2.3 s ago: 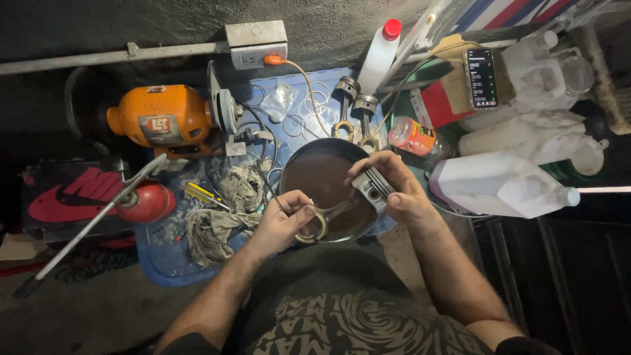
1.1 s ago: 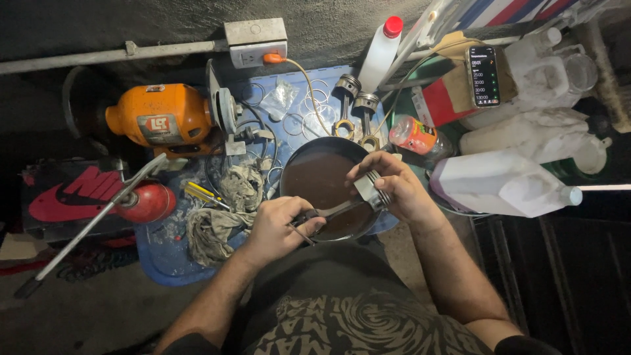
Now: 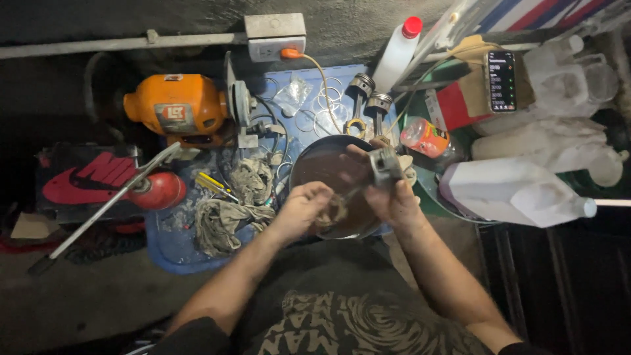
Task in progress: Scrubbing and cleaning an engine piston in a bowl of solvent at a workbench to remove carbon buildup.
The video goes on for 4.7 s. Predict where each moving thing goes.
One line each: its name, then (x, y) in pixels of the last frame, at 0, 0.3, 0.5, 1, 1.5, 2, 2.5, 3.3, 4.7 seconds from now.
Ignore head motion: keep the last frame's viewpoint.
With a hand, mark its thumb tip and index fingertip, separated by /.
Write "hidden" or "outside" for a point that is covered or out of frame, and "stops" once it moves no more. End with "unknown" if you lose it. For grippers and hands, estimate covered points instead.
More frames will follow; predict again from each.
piston with connecting rod: (377, 175) (384, 173) (376, 180) (371, 187) (370, 185) (357, 182) stops
orange-handled blade tool: (324, 181) (326, 175) (289, 176) (273, 218) (275, 209) stops
broken piston ring: (283, 172) (283, 172) (283, 172) (283, 172) (275, 160) (308, 162) (337, 182) (345, 190) (304, 176)
left hand: (331, 192)/(334, 201) (322, 188)/(324, 189) (284, 190)/(284, 189) (284, 175)/(276, 176) (281, 162)/(279, 164) (300, 162)/(300, 158) (346, 185)/(337, 189) (349, 195)/(332, 207) (354, 202)/(333, 212)
right hand: (403, 185)/(374, 139) (391, 166)/(379, 155) (375, 175)/(369, 171) (362, 185)/(353, 181) (363, 186)/(356, 179) (352, 188)/(352, 173) (360, 178)/(353, 159) (351, 193)/(348, 162) (355, 201)/(351, 163)

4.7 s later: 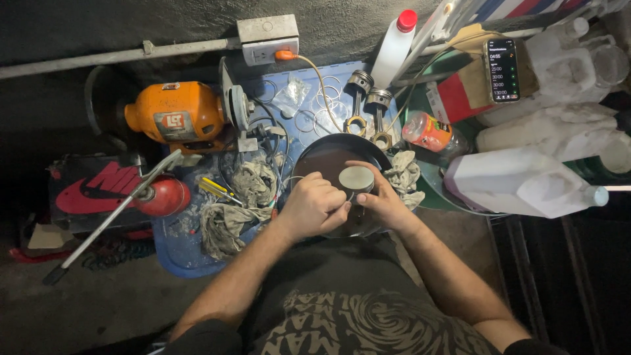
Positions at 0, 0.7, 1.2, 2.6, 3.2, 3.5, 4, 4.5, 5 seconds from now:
piston with connecting rod: (356, 183) (360, 192) (362, 191) (358, 200) (356, 199) (350, 189) (358, 179) (363, 185) (360, 187)
broken piston ring: (300, 178) (316, 168) (302, 177) (292, 178) (298, 178) (299, 179) (323, 163) (327, 167) (316, 175)
left hand: (354, 202)/(334, 213) (357, 210)/(338, 214) (353, 209)/(333, 214) (342, 206)/(331, 218) (348, 207)/(333, 218) (352, 201)/(337, 209) (357, 200)/(347, 202) (358, 203)/(351, 209) (351, 204)/(346, 214)
right hand: (356, 200)/(351, 161) (360, 209)/(342, 175) (354, 205)/(350, 175) (351, 220)/(342, 183) (360, 206)/(336, 188) (363, 177)/(335, 173) (361, 184)/(344, 162) (367, 193)/(348, 171) (359, 195)/(347, 171)

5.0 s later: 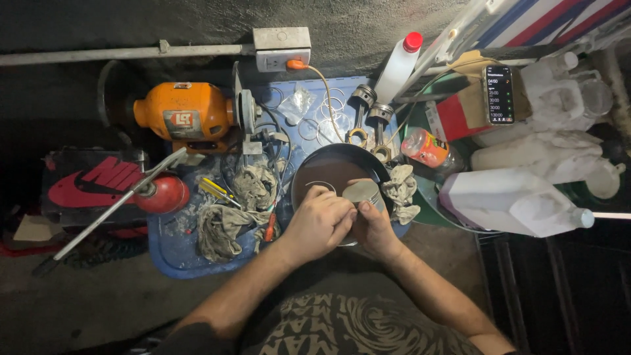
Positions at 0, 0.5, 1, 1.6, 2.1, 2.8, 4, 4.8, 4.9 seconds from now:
piston with connecting rod: (363, 196) (357, 188) (353, 188) (358, 194) (359, 196) (366, 192) (345, 210) (354, 204) (354, 204)
broken piston ring: (321, 182) (323, 173) (317, 162) (324, 171) (315, 179) (330, 167) (305, 169) stops
left hand: (354, 212)/(348, 222) (349, 200)/(341, 209) (353, 206)/(341, 204) (362, 209)/(346, 211) (367, 210)/(350, 219) (369, 212)/(355, 212) (351, 195)/(333, 206) (328, 193)/(314, 203) (330, 193)/(317, 200)
right hand: (362, 204)/(350, 181) (359, 185)/(342, 184) (353, 197)/(340, 176) (366, 197)/(354, 205) (368, 202)/(350, 180) (369, 206)/(349, 185) (347, 193)/(344, 188) (361, 187)/(359, 182) (361, 188)/(356, 182)

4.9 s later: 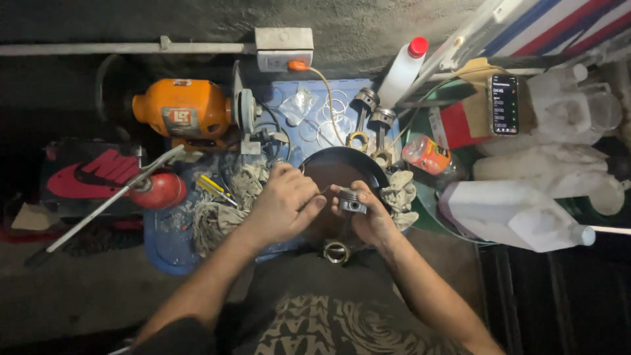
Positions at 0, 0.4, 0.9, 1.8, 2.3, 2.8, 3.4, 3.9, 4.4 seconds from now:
piston with connecting rod: (350, 209) (348, 206) (342, 201) (345, 199) (353, 193) (359, 205) (362, 205) (363, 199) (369, 194)
broken piston ring: (303, 170) (301, 167) (286, 173) (295, 184) (318, 174) (326, 180) (329, 180) (297, 201) (305, 200)
left hand: (324, 198)/(312, 204) (338, 214)/(319, 208) (333, 204)/(318, 210) (346, 200)/(329, 213) (355, 204)/(342, 215) (353, 217)/(343, 225) (354, 222)/(345, 227) (357, 227)/(343, 236) (380, 272)/(363, 243)
right hand: (358, 193)/(353, 187) (360, 195)/(344, 185) (358, 188)/(327, 195) (365, 186)/(337, 207) (369, 193)/(357, 213) (366, 212)/(342, 227) (379, 208)/(356, 229) (353, 219)/(350, 201) (341, 218)/(343, 197)

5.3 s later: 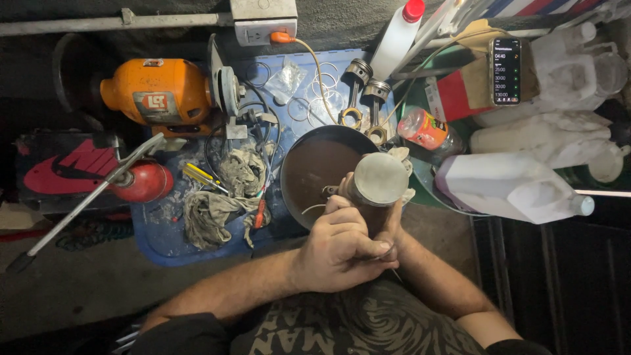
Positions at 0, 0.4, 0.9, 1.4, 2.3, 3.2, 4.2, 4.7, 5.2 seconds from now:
piston with connecting rod: (379, 181) (378, 182) (375, 179) (376, 179) (395, 169) (444, 189) (476, 168) (476, 171) (401, 177)
broken piston ring: (314, 207) (317, 207) (311, 198) (302, 198) (316, 155) hidden hidden (383, 216) (359, 198)
dirty gray rag: (403, 168) (403, 168) (403, 168) (403, 168) hidden (413, 186) (476, 194) (470, 215) (409, 229)
left hand: (395, 262)/(381, 250) (395, 265)/(384, 252) (390, 253)/(387, 239) (393, 251)/(382, 235) (328, 177)/(317, 175) (428, 173)/(427, 165) (493, 268)/(491, 244) (472, 253)/(465, 231) (415, 234)/(405, 229)
right hand: (382, 244)/(354, 175) (380, 252)/(348, 179) (395, 183)/(345, 177) (393, 185)/(351, 171) (405, 179)/(388, 171) (423, 187)/(447, 185) (462, 171)/(425, 160) (504, 194)/(439, 189) (432, 179)/(387, 182)

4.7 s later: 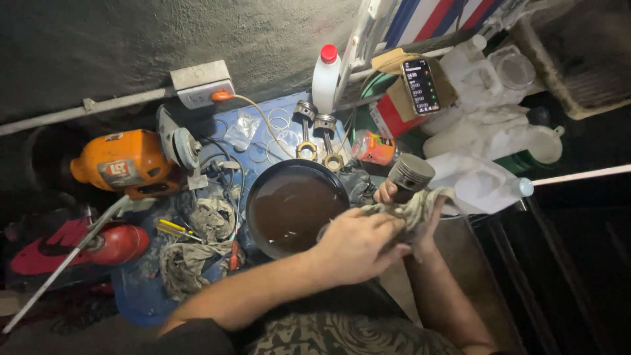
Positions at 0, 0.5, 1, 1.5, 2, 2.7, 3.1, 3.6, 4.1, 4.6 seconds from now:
piston with connecting rod: (410, 175) (357, 195) (340, 201) (336, 203) (329, 200) (317, 183) (321, 193) (317, 195) hidden hidden
broken piston ring: (323, 230) (300, 217) (278, 205) (277, 202) (271, 209) hidden hidden hidden hidden hidden
dirty gray rag: (409, 215) (361, 239) (353, 238) (347, 238) (341, 236) (327, 222) (326, 232) (321, 232) (321, 233) (314, 228)
left hand: (406, 248)/(399, 229) (347, 239)/(341, 237) (330, 234)/(326, 239) (328, 227)/(321, 233) (323, 224)/(317, 233) (304, 196)/(292, 215) (308, 197)/(299, 215) (305, 195)/(292, 213) (309, 198)/(297, 216) (304, 205)/(298, 218)
right hand: (437, 190)/(385, 197) (383, 191)/(347, 201) (365, 185)/(330, 199) (362, 195)/(327, 207) (353, 200)/(321, 204) (332, 185)/(308, 201) (332, 192)/(306, 208) (323, 184)/(304, 213) (327, 195)/(323, 228) (316, 197)/(311, 229)

